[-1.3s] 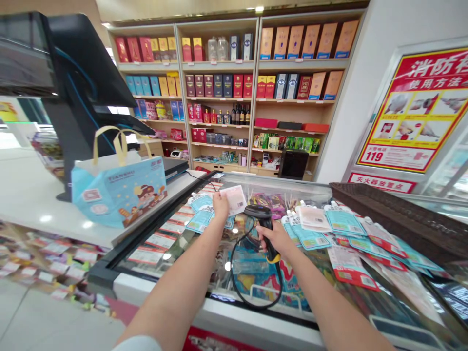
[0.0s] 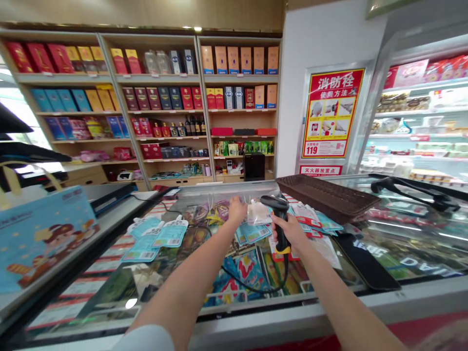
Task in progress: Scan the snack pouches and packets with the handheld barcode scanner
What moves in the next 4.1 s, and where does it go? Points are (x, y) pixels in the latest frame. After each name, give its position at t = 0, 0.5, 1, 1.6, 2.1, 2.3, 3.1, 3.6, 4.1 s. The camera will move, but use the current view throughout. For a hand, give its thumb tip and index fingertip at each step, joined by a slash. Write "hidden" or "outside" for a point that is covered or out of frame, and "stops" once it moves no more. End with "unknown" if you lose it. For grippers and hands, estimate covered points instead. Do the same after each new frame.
black and yellow barcode scanner: (280, 217) (219, 225) (207, 235) (207, 239) (202, 243) (204, 241) (292, 216) (298, 217) (234, 220)
blue spouted snack pouch: (171, 234) (164, 238) (162, 230) (159, 221) (162, 221) (164, 220) (274, 201) (281, 205) (275, 210)
left hand: (244, 205)/(240, 198) (187, 227)/(179, 225) unknown
right hand: (268, 216)/(273, 219) (208, 224)/(215, 230) (195, 233)/(203, 241) (195, 242)/(203, 245) (192, 247)/(201, 250) (191, 246)/(201, 247) (279, 213)/(284, 217) (285, 214)/(291, 217) (224, 219)/(230, 227)

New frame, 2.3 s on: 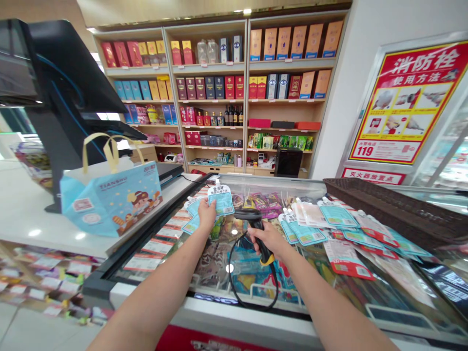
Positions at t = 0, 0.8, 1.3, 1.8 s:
black and yellow barcode scanner: (256, 228) (368, 223) (374, 226) (290, 214)
blue spouted snack pouch: (221, 200) (342, 201) (353, 208) (344, 212)
left hand: (214, 199)/(212, 199) (319, 198)/(314, 189) (328, 202)/(328, 192) (227, 198)/(223, 191)
right hand: (246, 230)/(252, 233) (351, 217)/(353, 221) (357, 219)/(360, 224) (279, 210)/(284, 220)

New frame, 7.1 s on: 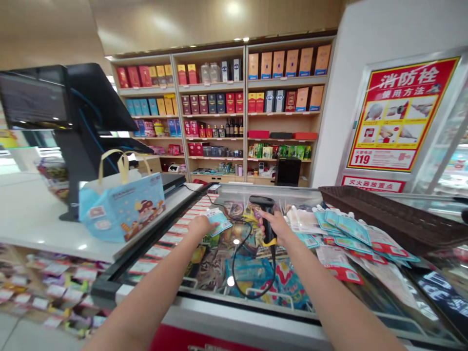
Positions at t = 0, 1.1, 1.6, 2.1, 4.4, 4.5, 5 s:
black and yellow barcode scanner: (267, 214) (255, 228) (254, 230) (256, 228) (371, 230) (354, 228) (270, 217)
blue spouted snack pouch: (218, 221) (232, 217) (233, 216) (234, 214) (333, 218) stops
left hand: (218, 223)/(208, 220) (229, 222)/(223, 218) unknown
right hand: (257, 211)/(262, 219) (245, 227)/(250, 235) (244, 228)/(250, 233) (246, 225)/(250, 230) (358, 221)/(359, 228) (340, 220)/(342, 225) (260, 213)/(265, 220)

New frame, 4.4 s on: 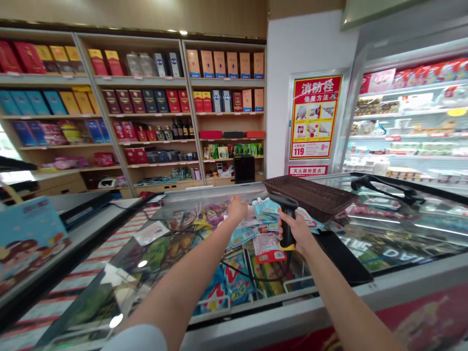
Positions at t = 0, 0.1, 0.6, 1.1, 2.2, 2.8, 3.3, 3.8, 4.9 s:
black and yellow barcode scanner: (287, 216) (276, 217) (204, 225) (194, 239) (191, 244) (263, 209) (303, 211) (282, 215) (230, 221)
white snack packet: (151, 232) (151, 232) (160, 234) (169, 223) (168, 224) (233, 203) (286, 201) (292, 210) (292, 210)
blue spouted snack pouch: (244, 235) (244, 235) (244, 235) (244, 235) (244, 235) (244, 235) (244, 235) (244, 235) (194, 218)
left hand: (244, 204)/(240, 196) (219, 207)/(214, 200) (158, 235)/(136, 238) (166, 225)/(165, 220) (164, 224)/(162, 223) (230, 201)/(226, 198) (282, 200)/(283, 192) (221, 213)/(217, 215) (190, 215)/(191, 217)
right hand: (276, 211)/(280, 216) (264, 213)/(269, 217) (191, 224)/(200, 229) (181, 242)/(191, 244) (176, 247)/(186, 250) (253, 206)/(258, 210) (294, 205)/(297, 209) (273, 211)/(276, 215) (221, 220)/(228, 223)

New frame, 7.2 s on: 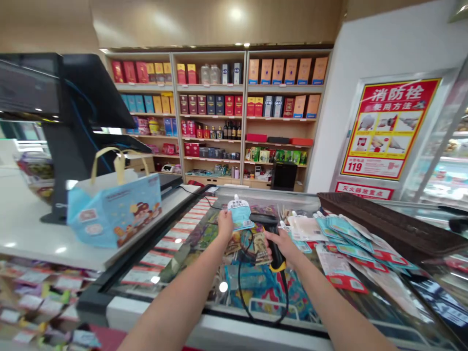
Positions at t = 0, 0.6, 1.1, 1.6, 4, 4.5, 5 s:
black and yellow barcode scanner: (271, 235) (211, 237) (228, 233) (303, 235) (251, 242) (204, 241) (219, 232)
blue spouted snack pouch: (240, 214) (181, 229) (172, 229) (176, 230) stops
blue spouted snack pouch: (301, 245) (301, 245) (301, 245) (289, 237) (218, 226) (176, 233) (189, 224)
left hand: (230, 211)/(231, 214) (177, 221)/(177, 224) (197, 220)/(197, 218) (284, 237)/(272, 229) (208, 213)/(208, 215) (169, 219)/(169, 220) (192, 208)/(192, 207)
right hand: (262, 232)/(265, 238) (201, 236)/(206, 239) (218, 229)/(223, 235) (292, 231)/(295, 236) (242, 241)/(246, 243) (191, 241)/(199, 242) (208, 233)/(214, 236)

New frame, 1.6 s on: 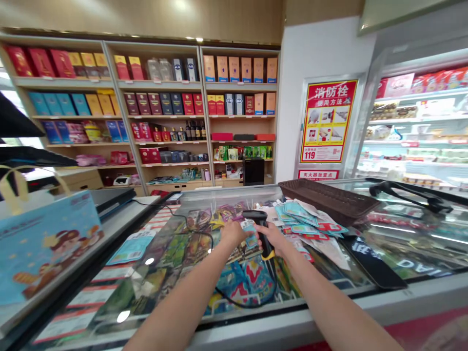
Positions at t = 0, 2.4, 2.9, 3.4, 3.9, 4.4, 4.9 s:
black and yellow barcode scanner: (261, 228) (211, 247) (156, 261) (175, 246) (252, 219) (280, 214) (276, 217)
pinkish white snack packet: (268, 214) (268, 214) (268, 214) (268, 214) (268, 214) (263, 214) (241, 205)
blue spouted snack pouch: (249, 233) (177, 238) (124, 260) (141, 245) stops
left hand: (249, 233)/(238, 228) (165, 227)/(166, 228) (113, 245)/(112, 246) (142, 225)/(144, 225) (243, 220)/(237, 221) (260, 222)/(249, 208) (232, 201)/(232, 200)
right hand: (250, 226)/(256, 230) (199, 249)/(206, 249) (137, 265)/(151, 264) (159, 250)/(169, 251) (241, 218)/(246, 224) (271, 210)/(274, 213) (268, 214)/(270, 218)

